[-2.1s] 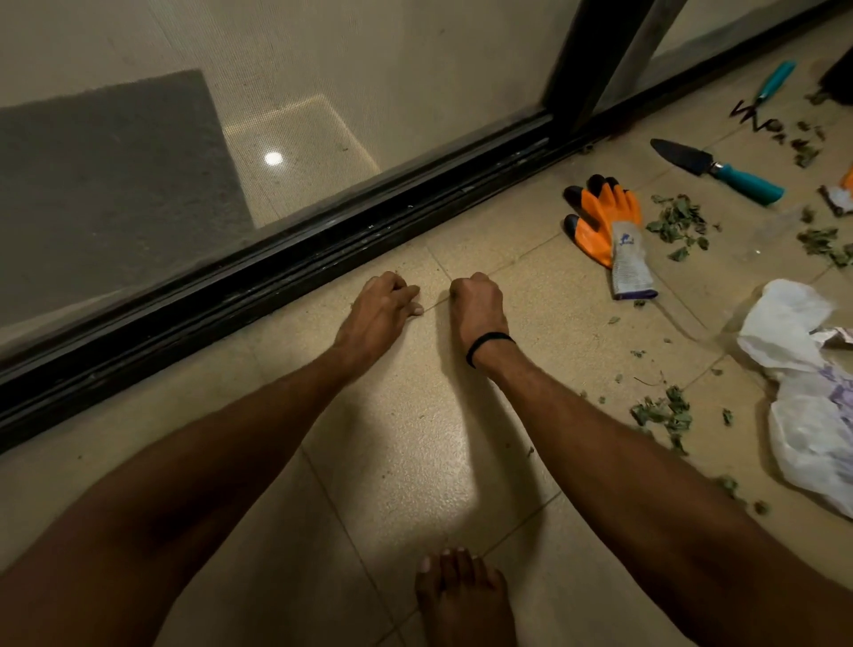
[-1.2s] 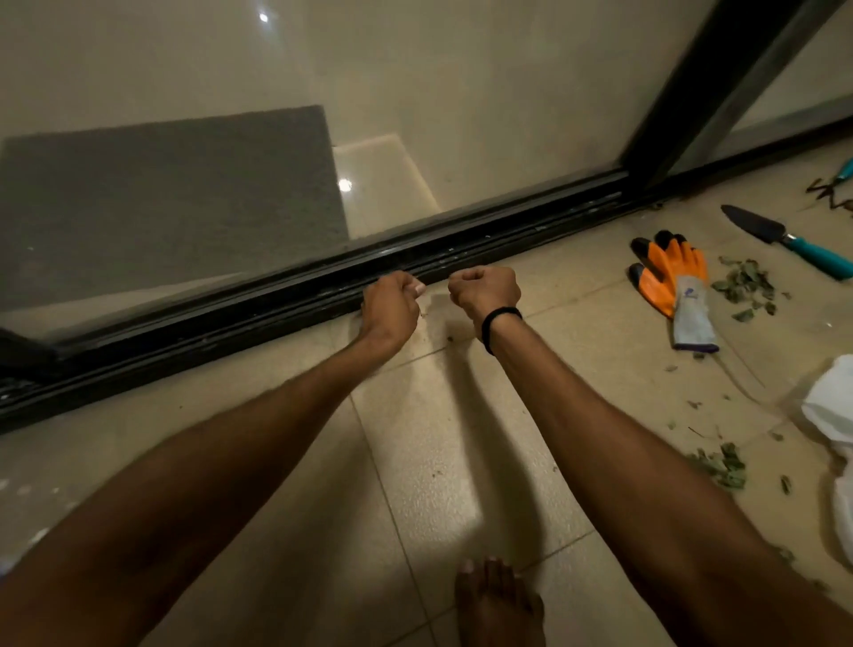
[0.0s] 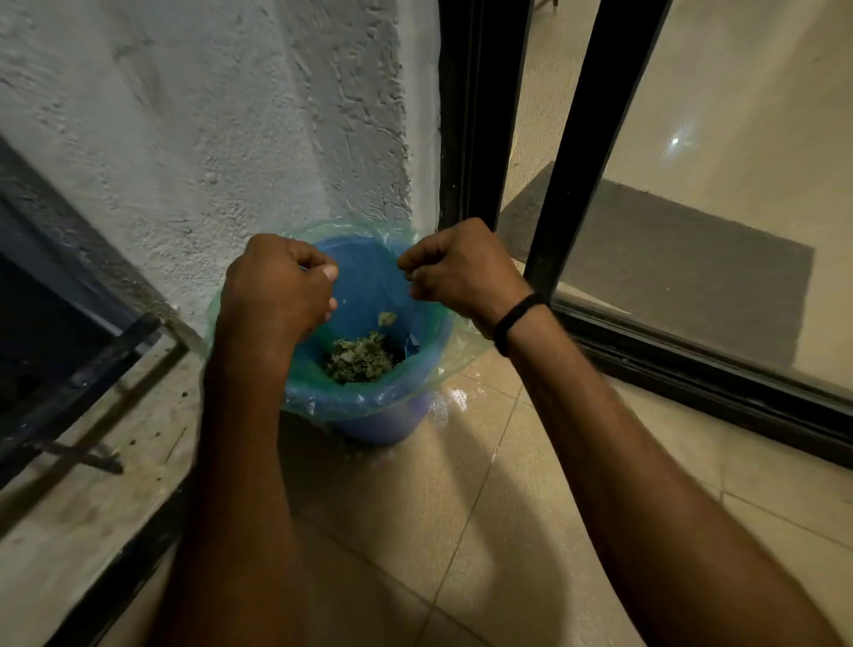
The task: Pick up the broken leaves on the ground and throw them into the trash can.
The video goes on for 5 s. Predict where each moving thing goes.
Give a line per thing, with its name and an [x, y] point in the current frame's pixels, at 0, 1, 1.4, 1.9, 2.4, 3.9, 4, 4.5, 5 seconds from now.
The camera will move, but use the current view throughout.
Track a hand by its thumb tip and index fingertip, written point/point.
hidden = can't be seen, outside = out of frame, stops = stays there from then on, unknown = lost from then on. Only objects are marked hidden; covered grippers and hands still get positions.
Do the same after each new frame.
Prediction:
left hand: [333, 263]/[342, 271] [775, 406]/[759, 387] [839, 535]/[831, 510] outside/[851, 493] [837, 500]/[850, 500] [756, 462]/[762, 466] [752, 452]/[758, 455] [479, 292]/[487, 292] [360, 306]/[338, 286]
right hand: [415, 284]/[403, 265] [844, 432]/[838, 432] outside outside outside [824, 531]/[813, 527] [809, 518]/[797, 518] [539, 299]/[532, 302] [425, 269]/[437, 270]

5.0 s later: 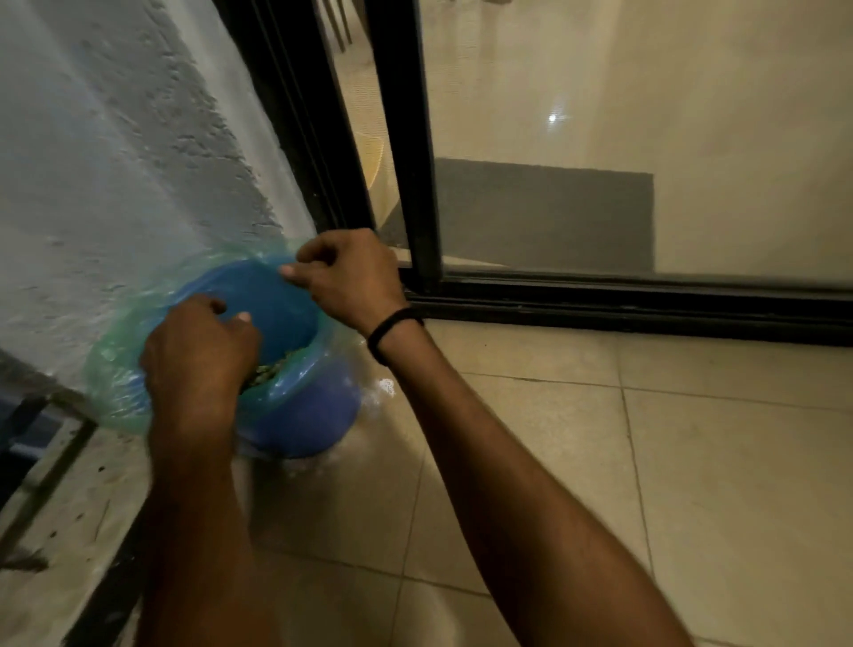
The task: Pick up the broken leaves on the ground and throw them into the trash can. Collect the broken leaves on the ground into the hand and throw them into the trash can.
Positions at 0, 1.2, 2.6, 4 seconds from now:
left hand: [241, 316]/[218, 306] outside outside outside
right hand: [285, 266]/[301, 265] outside outside outside

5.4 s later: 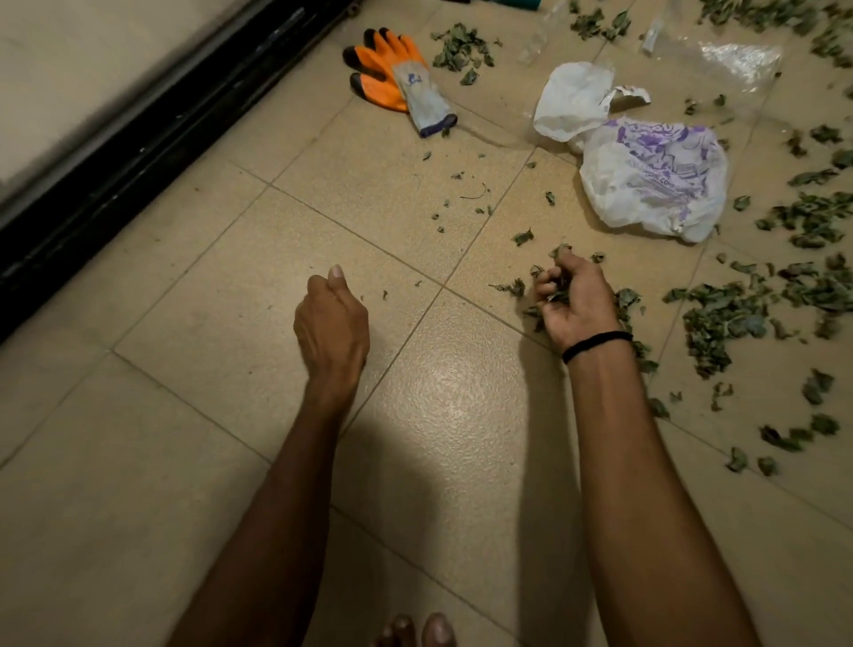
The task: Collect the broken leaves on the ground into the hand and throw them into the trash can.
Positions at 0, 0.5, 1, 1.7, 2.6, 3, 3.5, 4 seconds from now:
bunch of broken green leaves: [561, 287] [437, 277] hidden hidden hidden [567, 303] hidden hidden
left hand: [329, 276]/[338, 296] [376, 306]/[352, 294] [344, 286]/[350, 292] [240, 291]/[260, 309] [453, 259]/[432, 275] [515, 290]/[491, 271] [475, 259]/[472, 269] [531, 237]/[514, 224]
right hand: [552, 264]/[552, 261] [417, 277]/[421, 271] [431, 265]/[429, 273] [392, 283]/[388, 291] [520, 269]/[533, 292] [568, 284]/[556, 278] [541, 295]/[551, 308] [535, 273]/[543, 266]

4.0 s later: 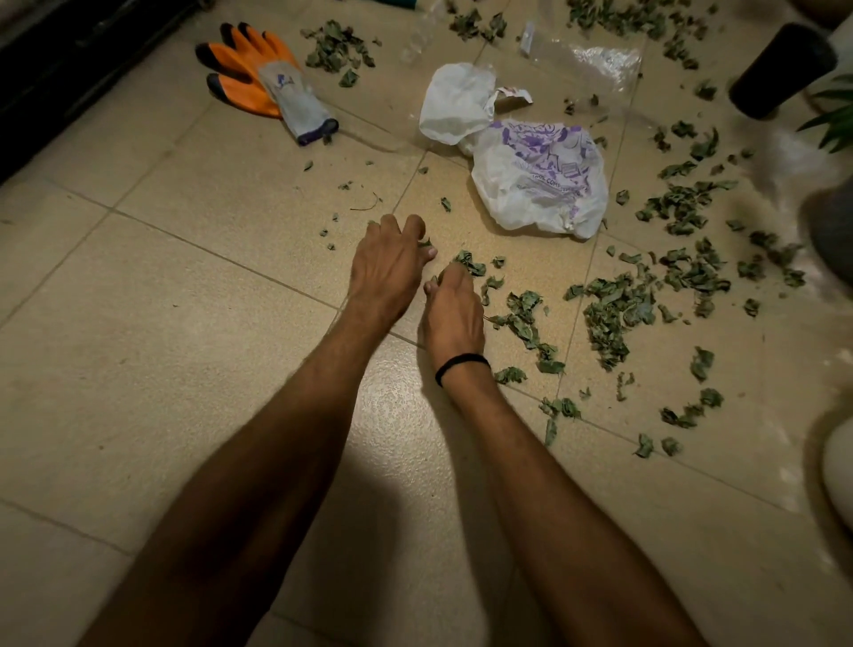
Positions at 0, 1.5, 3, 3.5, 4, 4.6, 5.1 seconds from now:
bunch of broken green leaves: hidden hidden [420, 203] [385, 174] [350, 146] [411, 165] [405, 168]
left hand: [429, 246]/[411, 234] [309, 240]/[308, 223] [333, 199]/[327, 181] [328, 160]/[301, 161] [282, 165]/[276, 155] [306, 160]/[293, 164] [261, 168]/[274, 191]
right hand: [436, 284]/[444, 276] [432, 201]/[440, 203] [436, 161]/[420, 187] [424, 163]/[427, 171] [336, 132]/[345, 143] [398, 155]/[386, 159] [385, 151]/[382, 161]

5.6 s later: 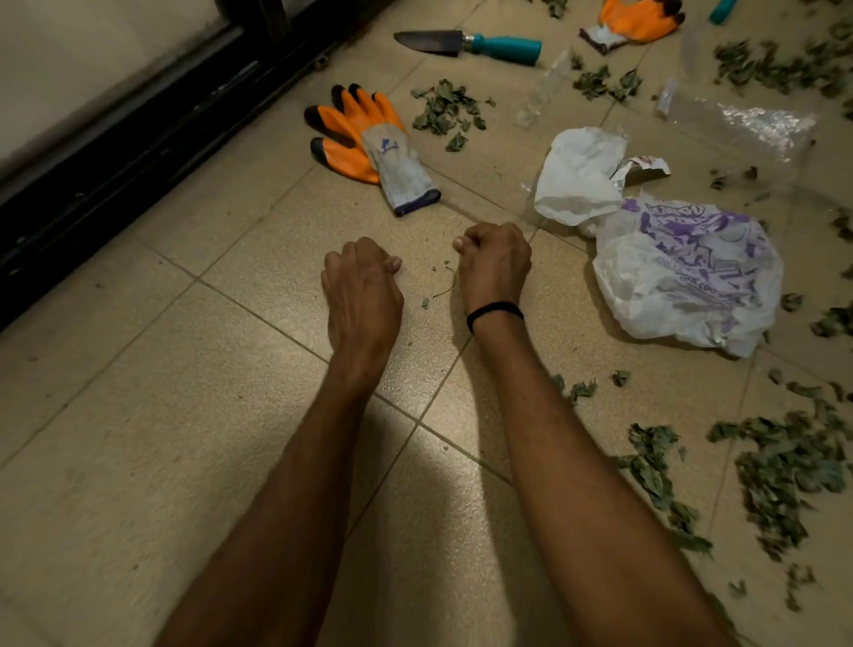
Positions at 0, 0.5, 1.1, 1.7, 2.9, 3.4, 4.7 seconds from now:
bunch of broken green leaves: [504, 253] [496, 256] hidden hidden [509, 333] [588, 333] [151, 390]
left hand: [388, 253]/[386, 264] [323, 265]/[347, 262] [370, 270]/[370, 281] [414, 292]/[416, 293] [435, 298]/[443, 304] [487, 318]/[472, 312] outside
right hand: [469, 240]/[466, 245] [486, 253]/[479, 249] [446, 274]/[439, 274] [488, 269]/[482, 281] [499, 325]/[503, 327] [574, 322]/[566, 320] [123, 351]/[106, 400]

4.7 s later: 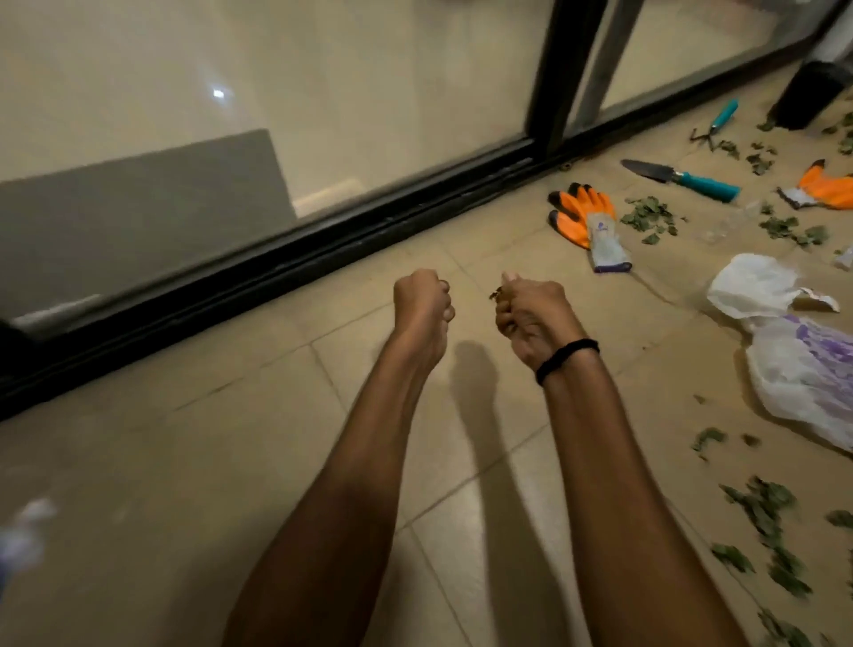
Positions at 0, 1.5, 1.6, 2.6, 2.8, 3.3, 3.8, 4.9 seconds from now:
right hand: [489, 274]/[489, 288] outside outside [614, 379]/[620, 369] [609, 400]/[615, 388] [612, 357]/[609, 348] [617, 364]/[611, 361] [668, 355]/[659, 358]

